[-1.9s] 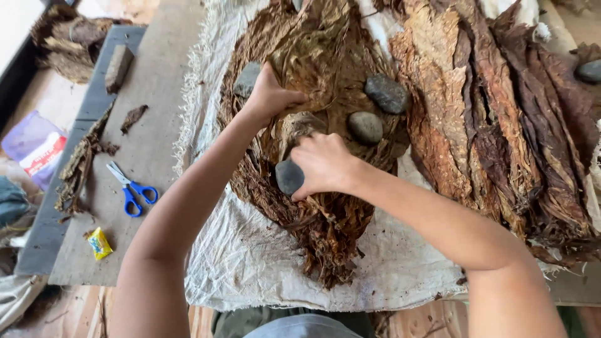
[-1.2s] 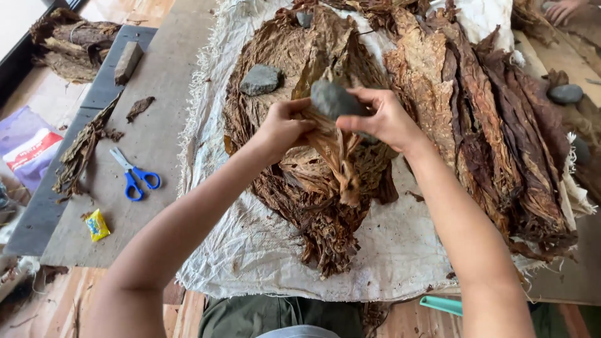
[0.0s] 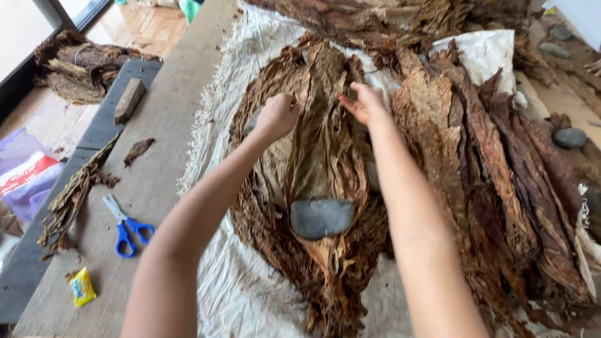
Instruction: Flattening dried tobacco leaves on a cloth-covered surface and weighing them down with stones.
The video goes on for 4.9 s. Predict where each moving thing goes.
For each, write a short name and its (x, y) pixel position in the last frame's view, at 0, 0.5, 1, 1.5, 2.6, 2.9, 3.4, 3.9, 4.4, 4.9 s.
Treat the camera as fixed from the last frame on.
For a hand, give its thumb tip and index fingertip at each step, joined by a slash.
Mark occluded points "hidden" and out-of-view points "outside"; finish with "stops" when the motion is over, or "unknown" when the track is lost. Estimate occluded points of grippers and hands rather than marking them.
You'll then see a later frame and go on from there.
angular gray-green stone: (254, 121) (254, 121) (254, 121) (254, 121) (254, 121) (254, 121) (259, 117) (291, 51) (274, 109) (280, 114)
olive-tan dried tobacco leaf: (317, 146) (322, 145) (320, 142) (314, 157) (315, 154) (309, 152) (329, 160) (322, 141) (314, 153) (315, 150)
left hand: (304, 110)/(298, 109) (303, 81)/(297, 82) (280, 85)/(278, 89) (279, 98)/(277, 96) (295, 111)/(289, 97) (284, 124)/(281, 96) (321, 137)/(323, 129) (285, 126)/(292, 98) (277, 138)/(275, 98) (271, 117)/(261, 93)
right hand: (351, 83)/(364, 86) (348, 72)/(361, 65) (351, 89)/(380, 74) (341, 108)/(364, 109) (302, 108)/(311, 98) (301, 109)/(311, 98) (260, 125)/(274, 97) (283, 67)/(302, 44) (276, 135)/(272, 92) (337, 99)/(353, 104)

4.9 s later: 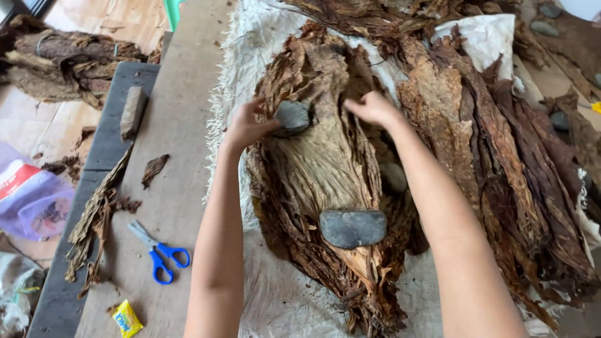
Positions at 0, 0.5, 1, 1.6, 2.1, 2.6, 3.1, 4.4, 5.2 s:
round pale stone: (393, 177) hidden hidden hidden (401, 197) (396, 199) stops
olive-tan dried tobacco leaf: (324, 150) (348, 147) (384, 144) (351, 153) (340, 144) (335, 152) (322, 152) (324, 165) (333, 158)
left hand: (281, 122)/(267, 96) (353, 149)/(339, 115) (384, 191)/(385, 184) (406, 215)/(409, 204) (384, 209)/(405, 180) (370, 111)/(374, 107) (357, 114)/(354, 111) (397, 121)/(404, 110) (310, 69)/(304, 69)
right hand: (347, 98)/(361, 101) (424, 112)/(420, 110) (411, 106)/(403, 93) (416, 158)/(420, 119) (408, 183)/(407, 162) (408, 167)/(406, 136) (399, 161)/(403, 131) (407, 166)/(419, 125) (356, 67)/(363, 69)

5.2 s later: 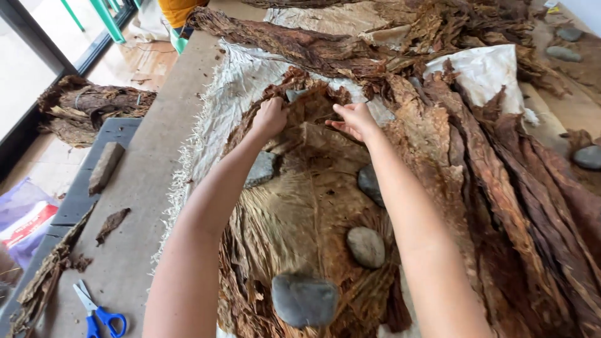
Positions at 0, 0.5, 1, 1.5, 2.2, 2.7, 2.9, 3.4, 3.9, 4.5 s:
small dark gray stone: (296, 95) (296, 95) (296, 95) (308, 84) (231, 86) (294, 41) (302, 38) (294, 87) (279, 85) (279, 85)
olive-tan dried tobacco leaf: (315, 197) (317, 198) (318, 210) (321, 214) (308, 187) (306, 193) stops
left hand: (289, 109)/(284, 109) (260, 102)/(250, 98) (287, 81)/(279, 74) (309, 90)/(300, 88) (248, 113)/(244, 73) (306, 60)/(292, 24) (299, 55)/(290, 26) (289, 94)/(286, 73) (289, 105)/(290, 86) (282, 171)/(281, 148)
right hand: (332, 105)/(344, 106) (341, 103)/(338, 95) (297, 154)/(295, 149) (300, 181)/(283, 164) (297, 33)/(295, 31) unknown

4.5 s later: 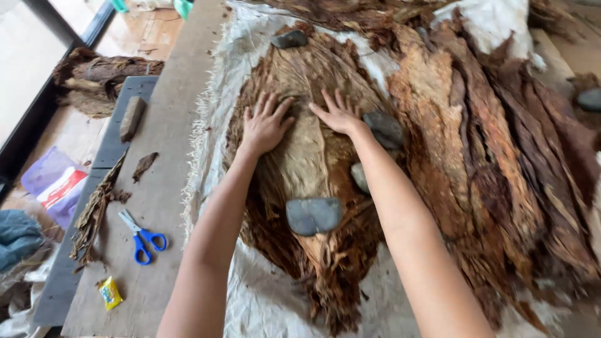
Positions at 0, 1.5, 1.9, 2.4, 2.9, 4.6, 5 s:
orange-tan dried tobacco leaf: (432, 108) (459, 110) (366, 28) (330, 98) (328, 104) (325, 83) (317, 115)
left hand: (294, 117)/(292, 97) (278, 115)/(272, 101) (261, 112)/(256, 104) (291, 112)/(284, 102) (305, 119)/(304, 120) (289, 110)/(291, 102) (283, 149)/(284, 152)
right hand: (306, 105)/(322, 91) (457, 97)/(452, 83) (366, 27)/(364, 2) (333, 113)/(348, 88) (346, 125)/(346, 108) unknown

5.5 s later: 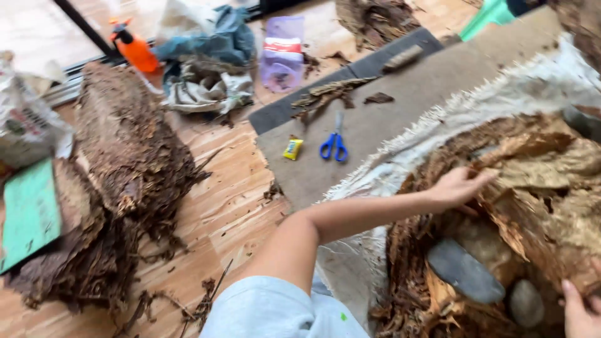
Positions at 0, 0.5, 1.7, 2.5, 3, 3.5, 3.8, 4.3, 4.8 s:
large flat blue-gray stone: (466, 271) (466, 271) (481, 263) (547, 257) (504, 266) (479, 266) stops
orange-tan dried tobacco leaf: (549, 192) (571, 215) (575, 205) (580, 220) (585, 224) (586, 224) (590, 226) (590, 226) outside
left hand: (499, 177)/(481, 184) (498, 229)/(527, 221) (512, 237)/(509, 199) (489, 249)/(493, 233) (476, 282)/(503, 239) (451, 264)/(479, 220) (451, 245)/(478, 224) (521, 178)/(515, 164) (537, 149)/(538, 147)
right hand: (565, 277)/(575, 271) outside (450, 276)/(485, 268) (526, 266)/(544, 249) (469, 277)/(507, 260) (452, 276)/(484, 258) (428, 287)/(432, 260) (568, 206)/(587, 195) (555, 186)/(570, 179)

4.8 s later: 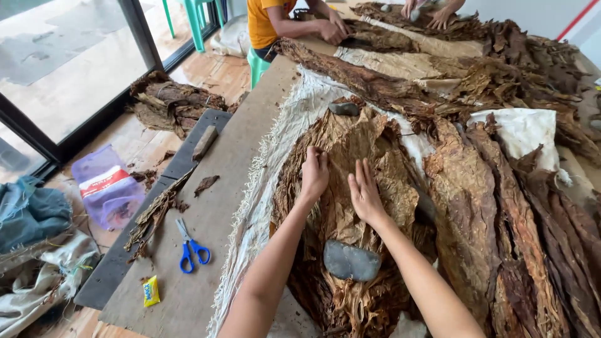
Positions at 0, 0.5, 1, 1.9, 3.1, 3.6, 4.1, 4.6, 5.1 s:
angular gray-green stone: (312, 170) (312, 170) (312, 170) (312, 170) (322, 135) (304, 179) (296, 179) stops
orange-tan dried tobacco leaf: (357, 174) (361, 179) (349, 186) (343, 189) (345, 189) (347, 188) (352, 194) (347, 182) (356, 190)
left hand: (324, 154)/(324, 152) (342, 176)/(349, 176) (313, 179)/(316, 156) (302, 205)/(306, 181) (300, 191)/(310, 159) (292, 199)/(295, 166) (282, 183)/(275, 161) (401, 262)/(417, 264) (411, 293)/(437, 281)
right hand: (348, 173)/(354, 159) (335, 181)/(341, 168) (332, 167)/(344, 158) (335, 171)/(346, 159) (312, 157)/(323, 130) (298, 201)/(305, 168) (359, 168)/(371, 163) (380, 172)/(386, 169) (402, 214)/(412, 209)

